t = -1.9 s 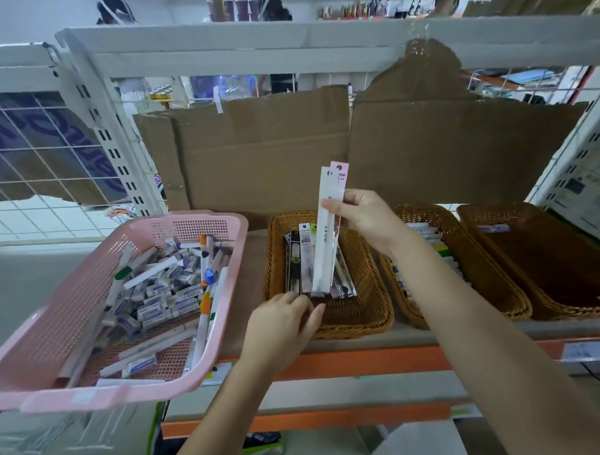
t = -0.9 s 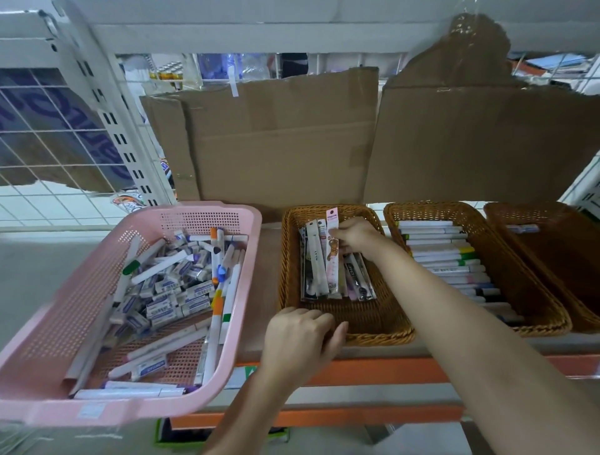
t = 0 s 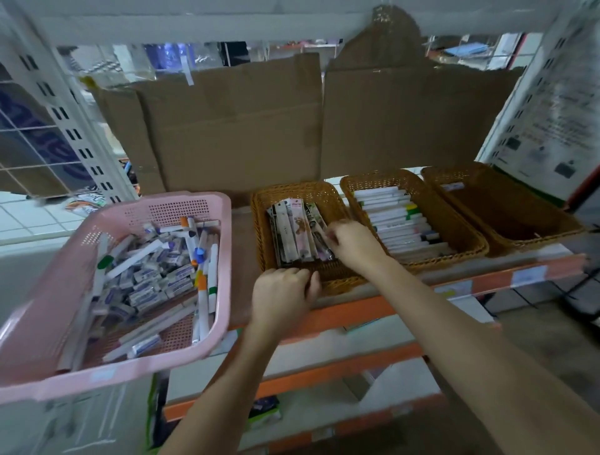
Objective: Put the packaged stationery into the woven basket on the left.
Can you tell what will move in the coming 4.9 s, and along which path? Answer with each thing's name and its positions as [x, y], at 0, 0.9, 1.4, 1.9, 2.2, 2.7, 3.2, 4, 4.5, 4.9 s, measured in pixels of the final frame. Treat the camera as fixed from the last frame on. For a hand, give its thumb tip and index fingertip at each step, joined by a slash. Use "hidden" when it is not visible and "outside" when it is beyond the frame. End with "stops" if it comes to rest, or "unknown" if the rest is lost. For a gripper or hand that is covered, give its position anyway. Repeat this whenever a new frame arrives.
left hand: [313, 272]/[301, 294] [202, 231]/[189, 229] [86, 255]/[88, 257] [114, 242]/[113, 239] [112, 235]/[115, 239] [93, 228]/[74, 241] [75, 238]/[58, 251] [90, 240]/[70, 252] [99, 238]/[84, 250] [105, 240]/[95, 251]
right hand: [329, 234]/[326, 234] [278, 217]/[277, 213] [174, 242]/[179, 238] [149, 230]/[152, 240] [144, 255]/[151, 251] [113, 245]/[113, 248] [146, 251]/[146, 250] [168, 267]/[160, 272] [146, 269]/[140, 270] [142, 272]/[143, 277]

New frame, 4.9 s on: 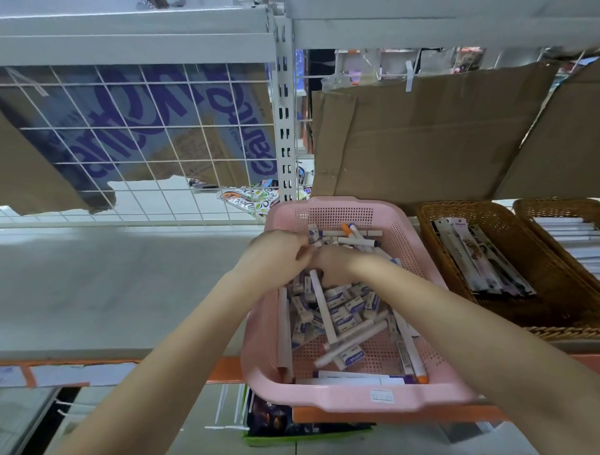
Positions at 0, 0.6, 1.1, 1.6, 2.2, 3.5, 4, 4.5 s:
blue cartoon refill pack: hidden hidden hidden [341, 263] [309, 222] [295, 230] [296, 227] [292, 231]
left hand: [312, 242]/[299, 251] [311, 242]/[300, 251] [316, 253]/[304, 265] [315, 244]/[307, 257] [323, 227]/[308, 252] [304, 239]/[293, 269] [304, 238]/[294, 268] [304, 239]/[298, 272]
right hand: [323, 276]/[319, 280] [313, 327]/[318, 332] [317, 342]/[315, 329] [338, 254]/[337, 252] [310, 212]/[311, 211] [328, 318]/[320, 312] [327, 311]/[320, 310] [337, 284]/[335, 283]

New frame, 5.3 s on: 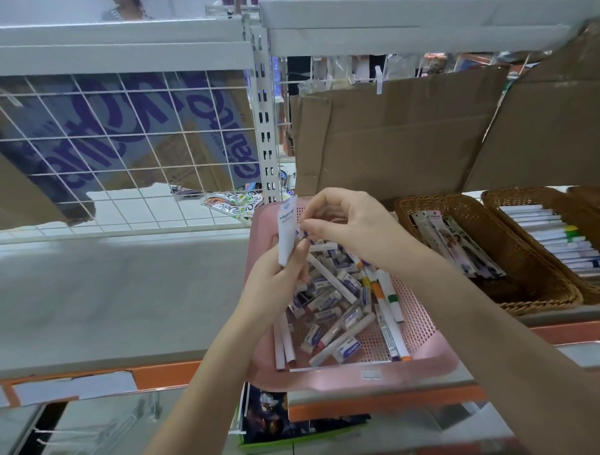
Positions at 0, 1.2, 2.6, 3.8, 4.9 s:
blue cartoon refill pack: hidden hidden [245, 190] [244, 188] [268, 216]
white refill pack: [287, 239] [280, 236] [240, 214] [240, 216] [269, 226]
left hand: [304, 237]/[302, 275] [295, 237]/[283, 268] [261, 216]/[254, 248] [260, 217]/[253, 247] [297, 232]/[302, 251]
right hand: [303, 224]/[301, 220] [320, 307]/[317, 311] [272, 290]/[268, 282] [273, 292]/[272, 289] [294, 182]/[293, 181]

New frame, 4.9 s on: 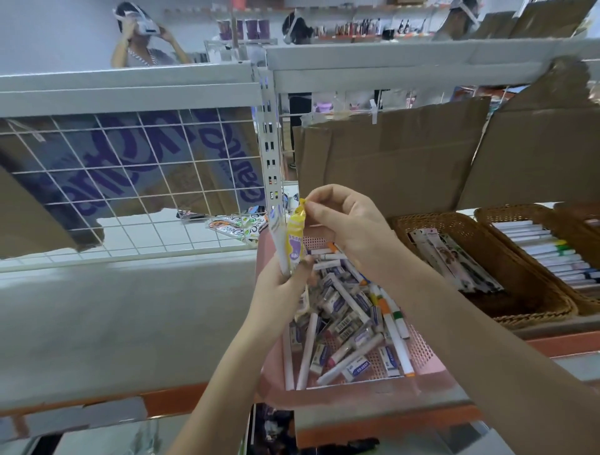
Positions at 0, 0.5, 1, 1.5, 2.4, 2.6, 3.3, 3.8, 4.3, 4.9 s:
blue cartoon refill pack: [279, 239] [280, 236] [354, 212] [496, 201] hidden hidden hidden hidden [496, 237] [490, 238]
yellow refill pack: [296, 246] [292, 241] [364, 218] [507, 204] [526, 228] [522, 238] [519, 252] [523, 251] [517, 254] [516, 251]
left hand: [306, 253]/[312, 272] [298, 249]/[306, 263] [377, 231]/[369, 268] [527, 215]/[523, 235] [530, 249]/[552, 267] [535, 248]/[532, 269] [520, 247]/[524, 261] [514, 246]/[510, 260] [503, 244]/[512, 258] [499, 244]/[505, 250]
right hand: [305, 207]/[304, 207] [338, 317]/[338, 316] [433, 275]/[428, 272] [533, 256]/[521, 253] [520, 237]/[519, 230] [516, 235]/[518, 231] [509, 227]/[503, 222] [509, 223]/[509, 222] [500, 224]/[506, 221] [504, 218]/[501, 224]

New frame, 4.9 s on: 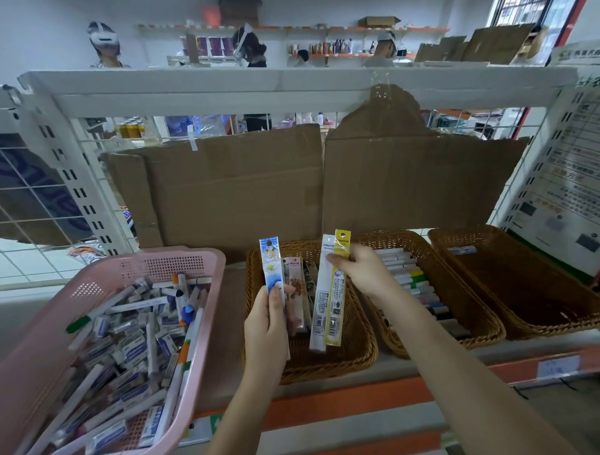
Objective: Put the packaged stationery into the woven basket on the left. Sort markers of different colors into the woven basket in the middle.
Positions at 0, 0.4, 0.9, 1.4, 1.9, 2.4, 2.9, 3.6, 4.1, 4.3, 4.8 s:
blue cartoon refill pack: [274, 280] [271, 278] [272, 278] [275, 277] [274, 276] [271, 277] [265, 272] [320, 282] [318, 286] [315, 285] [318, 292]
white refill pack: [322, 293] [305, 270] [290, 284] [290, 284] [290, 284] [302, 288] [305, 293] [307, 298] stops
yellow refill pack: [337, 288] [314, 285] [322, 296] [327, 313] [313, 273] [313, 273] [313, 273] hidden hidden hidden hidden
left hand: [277, 287]/[295, 292] [273, 285]/[292, 302] [274, 288]/[290, 304] [277, 286]/[294, 304] [276, 290]/[294, 301] [272, 290]/[291, 304] [268, 286]/[287, 298] [303, 358]/[299, 373] [309, 366]/[297, 376] [309, 367]/[297, 378] [303, 358]/[293, 379]
right hand: [326, 253]/[326, 258] [300, 260]/[309, 259] [316, 265]/[316, 263] [316, 262]/[312, 264] [300, 291]/[306, 290] [315, 278]/[316, 287] [293, 311]/[285, 305] [330, 307]/[331, 310] [333, 300]/[331, 293] [334, 294]/[330, 287] [336, 307]/[332, 306]

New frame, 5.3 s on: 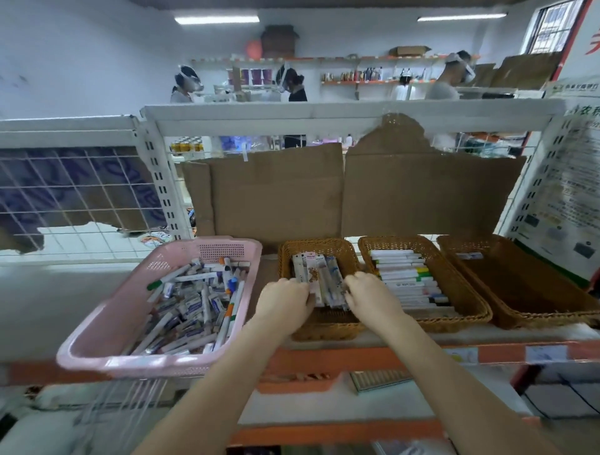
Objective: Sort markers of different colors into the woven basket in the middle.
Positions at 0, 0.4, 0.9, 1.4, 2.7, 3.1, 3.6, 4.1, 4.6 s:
white marker: [206, 305] [206, 305] [206, 305] [199, 292] [131, 263] [121, 251] [111, 255] stops
white marker with black band: hidden hidden [202, 268] [202, 268] [218, 264] [152, 262] [109, 266] [112, 267] [115, 263]
white marker with purple tip: [195, 277] [195, 277] [195, 277] [195, 277] [195, 277] [195, 277] [195, 277] [197, 278] [179, 254]
left hand: [314, 288]/[305, 289] [200, 275]/[197, 274] [173, 295]/[170, 298] [169, 293]/[166, 300] [134, 265]/[137, 284] [120, 250]/[138, 271] [119, 255]/[124, 282] [124, 255]/[110, 286] [125, 254]/[129, 279]
right hand: [346, 285]/[343, 283] [250, 267]/[251, 263] [222, 295]/[225, 292] [203, 304]/[209, 308] [229, 260]/[234, 261] [150, 289]/[148, 282] [143, 306]/[138, 297] [217, 271]/[212, 268] [183, 272]/[185, 263]

